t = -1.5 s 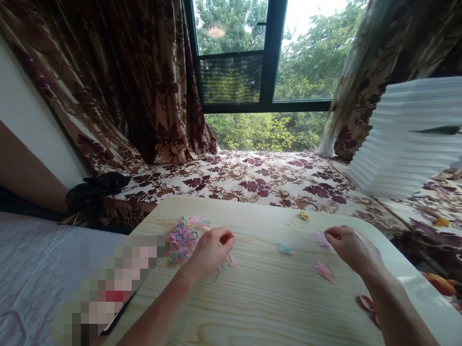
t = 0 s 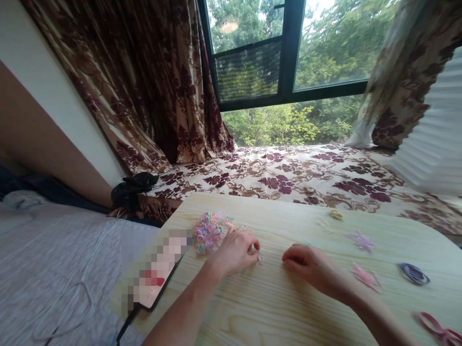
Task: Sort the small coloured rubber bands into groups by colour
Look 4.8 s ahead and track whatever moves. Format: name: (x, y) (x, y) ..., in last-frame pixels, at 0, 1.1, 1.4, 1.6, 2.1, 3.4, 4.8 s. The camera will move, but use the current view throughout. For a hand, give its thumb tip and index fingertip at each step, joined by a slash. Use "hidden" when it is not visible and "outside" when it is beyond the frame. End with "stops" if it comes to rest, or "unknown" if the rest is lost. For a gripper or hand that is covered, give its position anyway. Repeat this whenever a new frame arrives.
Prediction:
thin pink rubber band: hidden hidden hidden hidden hidden (279, 252) (354, 257)
left hand: (257, 253)/(259, 252) (269, 252)/(271, 255) (269, 252)/(272, 251) (268, 251)/(274, 249) (267, 251)/(272, 248) (277, 252)/(280, 252) (244, 234)/(247, 239)
right hand: (288, 260)/(283, 268) (279, 251)/(274, 253) (281, 252)/(278, 257) (282, 250)/(279, 256) (283, 245)/(285, 259) (313, 248)/(310, 254) (356, 255)/(363, 266)

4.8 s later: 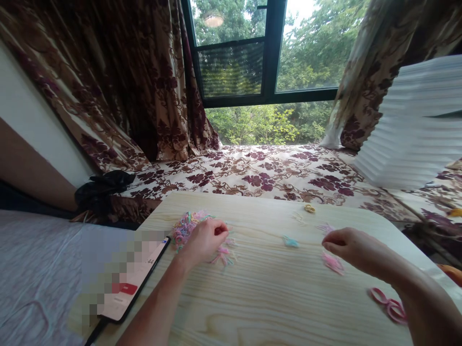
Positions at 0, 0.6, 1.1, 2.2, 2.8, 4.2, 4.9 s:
thin pale yellow rubber band: hidden hidden hidden (255, 247) (306, 218) hidden hidden
thin pale yellow rubber band: hidden hidden hidden hidden hidden (278, 225) (308, 218)
left hand: (226, 231)/(229, 236) (227, 248)/(232, 250) (230, 251)/(234, 257) (250, 250)/(254, 250) (248, 243)/(251, 244) (248, 239)/(249, 232) (226, 232)/(230, 235)
right hand: (325, 244)/(331, 254) (265, 254)/(265, 264) (264, 253)/(264, 264) (257, 245)/(256, 251) (309, 218)/(307, 221) (279, 226)/(277, 231) (312, 219)/(309, 218)

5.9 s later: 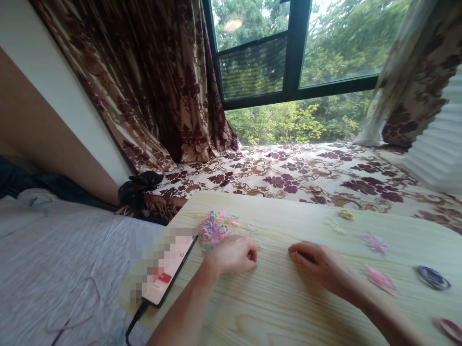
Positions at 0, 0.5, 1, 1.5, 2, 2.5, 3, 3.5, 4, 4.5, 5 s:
thin blue rubber band: hidden (272, 248) (283, 251) (299, 242) (329, 249) hidden hidden hidden hidden hidden hidden
thin blue rubber band: hidden hidden hidden hidden hidden (279, 249) (278, 249) (279, 248) (304, 244) (330, 248) hidden
left hand: (249, 262)/(254, 266) (273, 245)/(274, 248) (282, 253)/(283, 252) (281, 254)/(281, 251) (278, 252)/(278, 250) (281, 246)/(282, 244) (280, 242)/(280, 241) (280, 241)/(278, 240) (282, 239)/(275, 236) (281, 235)/(276, 237) (277, 232)/(275, 225)
right hand: (293, 252)/(288, 256) (289, 245)/(284, 246) (284, 248)/(281, 254) (301, 239)/(300, 249) (333, 244)/(333, 255) (314, 239)/(313, 248) (280, 252)/(288, 260) (280, 250)/(285, 257) (304, 241)/(304, 249) (336, 245)/(335, 254) (326, 235)/(322, 239)

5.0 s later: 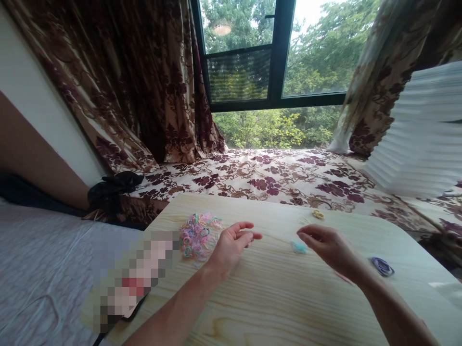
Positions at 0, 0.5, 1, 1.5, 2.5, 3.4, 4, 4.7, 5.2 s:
dark green hair tie: hidden hidden hidden hidden hidden hidden hidden (242, 233) (256, 243)
thin pink rubber band: hidden (257, 244) (260, 245) (266, 243) (346, 263) hidden hidden hidden hidden
left hand: (257, 233)/(255, 226) (262, 234)/(257, 221) (264, 233)/(256, 217) (261, 236)/(252, 215) (243, 228)/(244, 229) (241, 244)/(245, 249) (204, 226)/(206, 224) (243, 232)/(242, 232) (257, 244)/(259, 248)
right hand: (300, 233)/(297, 237) (256, 245)/(256, 258) (260, 241)/(257, 252) (267, 241)/(267, 249) (348, 261)/(363, 273) (268, 262)/(271, 275) (267, 258)/(268, 269) (265, 251)/(266, 259) (259, 242)/(256, 241)

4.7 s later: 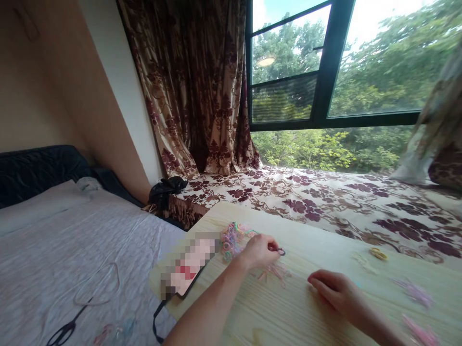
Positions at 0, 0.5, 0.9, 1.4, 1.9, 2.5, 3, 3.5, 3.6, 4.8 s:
dark green hair tie: (281, 252) (299, 264) (307, 264) (309, 273) (350, 268) (395, 296) outside outside stops
left hand: (283, 251)/(280, 251) (301, 266)/(301, 271) (292, 260)/(294, 265) (277, 255)/(282, 256) (278, 252)/(281, 253) (275, 251)/(278, 256) (274, 252)/(276, 257) (273, 250)/(275, 255) (272, 250)/(274, 255) (285, 254)/(283, 259)
right hand: (308, 276)/(308, 287) (302, 264)/(297, 263) (308, 261)/(306, 268) (310, 272)/(303, 269) (346, 266)/(337, 264) (394, 288)/(389, 293) outside outside (445, 271)/(442, 271) (308, 279)/(303, 283)

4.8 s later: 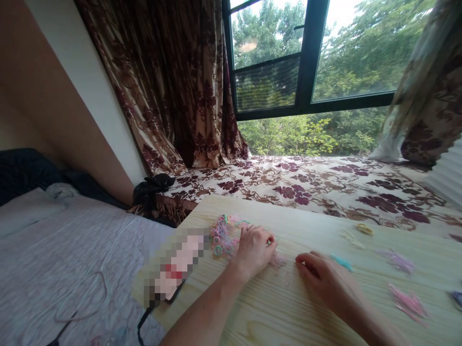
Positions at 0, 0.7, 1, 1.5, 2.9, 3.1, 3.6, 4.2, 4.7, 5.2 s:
small light green hair band: hidden hidden (293, 253) (292, 254) hidden hidden hidden hidden hidden (433, 266)
small light green hair band: hidden hidden hidden hidden (285, 250) (287, 252) (297, 251) outside outside (436, 268)
left hand: (277, 241)/(275, 246) (269, 240)/(273, 243) (282, 250)/(286, 254) (275, 245)/(278, 250) (281, 248)/(287, 248) (285, 250)/(290, 253) (291, 251)/(293, 259) (276, 238)/(279, 243) (273, 234)/(274, 239) (273, 235)/(275, 239)
right hand: (301, 262)/(295, 267) (300, 258)/(292, 258) (298, 253)/(289, 245) (306, 256)/(294, 252) (300, 259)/(294, 257) (293, 258)/(292, 256) (297, 248)/(298, 256) outside outside (445, 263)/(438, 264)

